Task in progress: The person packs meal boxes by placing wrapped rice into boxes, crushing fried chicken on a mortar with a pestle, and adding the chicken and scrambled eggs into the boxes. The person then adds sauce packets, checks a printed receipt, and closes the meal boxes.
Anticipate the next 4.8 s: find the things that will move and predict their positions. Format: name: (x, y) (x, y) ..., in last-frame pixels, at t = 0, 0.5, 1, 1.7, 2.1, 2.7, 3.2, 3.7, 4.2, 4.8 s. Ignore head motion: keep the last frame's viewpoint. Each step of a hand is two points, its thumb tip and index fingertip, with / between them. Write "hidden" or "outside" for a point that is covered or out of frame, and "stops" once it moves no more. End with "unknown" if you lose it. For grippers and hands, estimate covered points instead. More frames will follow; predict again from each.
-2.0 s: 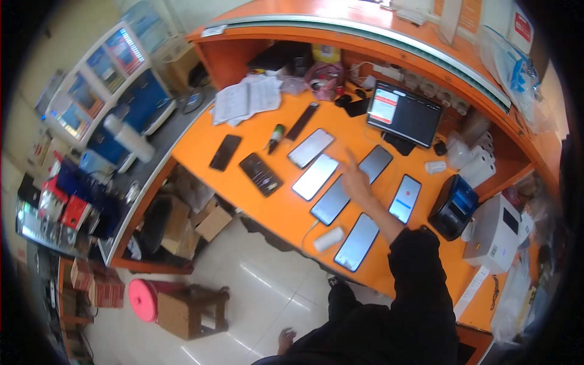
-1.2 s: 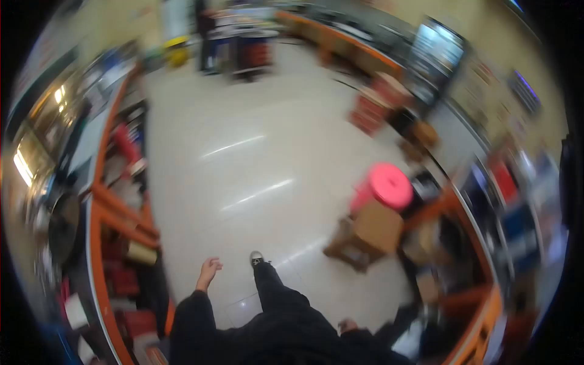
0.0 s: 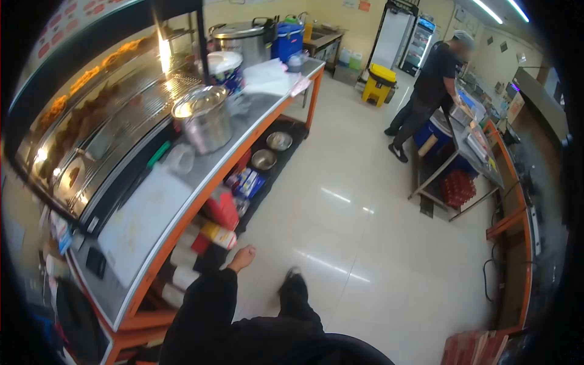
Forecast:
pink round lid: hidden hidden (236, 28) (236, 28) (236, 28) (236, 28) (228, 19) (226, 17) (225, 19) (223, 23)
paper-wrapped rice ball: hidden hidden hidden hidden hidden hidden hidden hidden (224, 44) (239, 11)
left hand: (254, 252)/(254, 248) (261, 224)/(256, 226) (339, 49)/(338, 46) (284, 22)/(279, 20) (282, 24)/(279, 21) (274, 24)/(270, 24) (243, 25)/(239, 25) (230, 42)/(221, 46) (231, 42)/(222, 49) (243, 10)/(236, 14)
right hand: (328, 346)/(330, 349) (352, 160)/(350, 160) (370, 163)/(372, 169) (345, 68)/(344, 69) (301, 42)/(299, 43) (246, 16)/(243, 14) (222, 16)/(221, 16) (223, 12)/(222, 12) (224, 13)/(223, 13) (221, 17)/(220, 15)

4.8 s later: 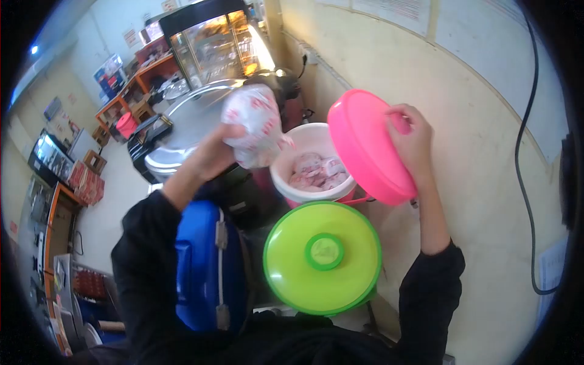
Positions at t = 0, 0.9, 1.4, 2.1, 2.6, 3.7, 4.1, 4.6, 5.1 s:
pink round lid: (371, 147) (236, 198) (236, 198) hidden hidden hidden hidden hidden hidden
paper-wrapped rice ball: (250, 111) (67, 267) (68, 247) (93, 177) (118, 117) (181, 39) (214, 37) hidden hidden
paper-wrapped rice ball: (262, 151) (73, 267) (73, 242) (112, 160) (136, 116) (197, 39) (210, 47) stops
left hand: (237, 128)/(261, 116) (66, 279)/(68, 254) (65, 255)/(72, 240) (89, 180)/(96, 175) (116, 115)/(122, 117) (182, 39)/(182, 37) (214, 37)/(216, 37) (213, 33)/(215, 31) (178, 48)/(179, 47)
right hand: (389, 122)/(390, 113) (89, 240)/(79, 211) (84, 258)/(72, 243) (115, 156)/(112, 159) (136, 112)/(139, 114) (196, 40)/(200, 37) (207, 48)/(212, 46) (203, 41)/(205, 40) (165, 68)/(166, 68)

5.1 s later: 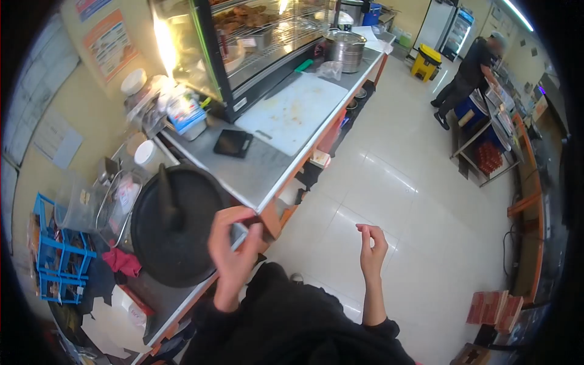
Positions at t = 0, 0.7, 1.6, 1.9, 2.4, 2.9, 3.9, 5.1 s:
fried chicken piece: hidden hidden hidden hidden hidden hidden (189, 213) (192, 227)
fried chicken piece: hidden hidden hidden hidden hidden hidden (211, 167) (178, 206)
sliding glass door of the food warmer: (255, 41) (255, 41) (255, 41) (244, 28) (270, 12) outside outside hidden
left hand: (254, 225)/(249, 214) (337, 71)/(334, 68) (324, 87)/(320, 84) (314, 114)/(309, 107) (272, 127)/(268, 120) (264, 131)/(259, 125) (190, 226)/(187, 224) (188, 261)/(183, 260)
right hand: (363, 229)/(359, 228) (369, 88)/(367, 82) (302, 93)/(289, 76) (239, 47)/(242, 32) (238, 33)/(245, 22) (268, 19)/(268, 8) (207, 174)/(189, 157) (195, 195)/(183, 187)

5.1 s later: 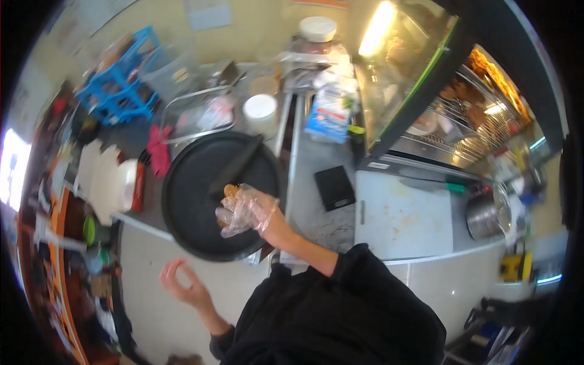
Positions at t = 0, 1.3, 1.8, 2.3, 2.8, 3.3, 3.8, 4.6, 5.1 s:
left hand: (183, 265)/(179, 262) (130, 266)/(126, 264) (116, 248)/(114, 245) (155, 214)/(147, 202) (82, 202)/(78, 195) (69, 195)/(67, 193) (69, 199)/(69, 199) (74, 224)/(71, 219) (137, 254)/(133, 249)
right hand: (250, 216)/(248, 197) (445, 108)/(462, 107) (280, 173)/(288, 163) (151, 197)/(161, 171) (109, 172)/(110, 155) (91, 186)/(91, 173) (88, 180)/(90, 168) (72, 175)/(73, 160) (217, 157)/(243, 156)

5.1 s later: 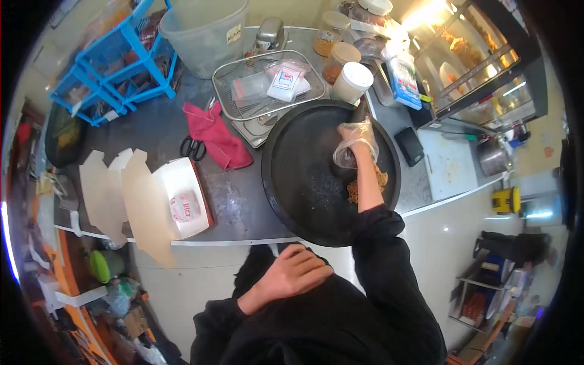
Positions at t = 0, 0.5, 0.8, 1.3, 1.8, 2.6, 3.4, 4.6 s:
dark stone pestle: (351, 141) (399, 179) (389, 179) (392, 181) (389, 179) (427, 169) (438, 143) (421, 123)
left hand: (322, 273)/(328, 269) (291, 235)/(288, 236) (287, 234)/(283, 234) (262, 236)/(259, 235) (259, 232)/(256, 233) (267, 237)/(265, 237) (257, 239)/(255, 241) (243, 241)/(241, 243)
right hand: (339, 125)/(358, 121) (404, 169)/(418, 159) (389, 172)/(398, 165) (372, 166)/(385, 157) (393, 170)/(403, 162) (423, 159)/(431, 151) (424, 135)/(423, 125) (397, 108)/(412, 98)

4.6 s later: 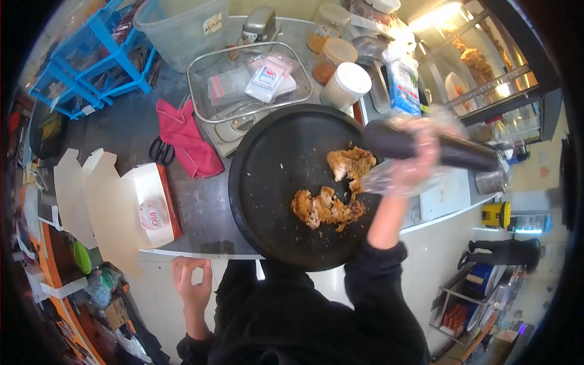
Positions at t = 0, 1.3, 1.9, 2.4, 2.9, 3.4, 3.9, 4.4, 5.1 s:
dark stone pestle: (424, 148) (352, 143) (400, 129) (299, 127) (295, 144) stops
fried chicken piece: (327, 209) (327, 209) (327, 209) (327, 209) (327, 209) (292, 204) (276, 211) (290, 234) (96, 202)
left hand: (207, 263)/(203, 267) (199, 273)/(194, 277) (197, 269)/(193, 272) (187, 297)/(185, 304) (204, 288)/(199, 294) (124, 290)/(116, 295) (89, 283)/(81, 285) (76, 269)/(69, 272) (88, 263)/(82, 266)
right hand: (398, 127)/(417, 115) (347, 133)/(364, 123) (368, 116)/(385, 104) (300, 143)/(289, 118) (327, 213)/(354, 196) (290, 210)/(297, 198) (266, 207)/(286, 190) (286, 229)/(298, 215) (214, 180)/(231, 167)

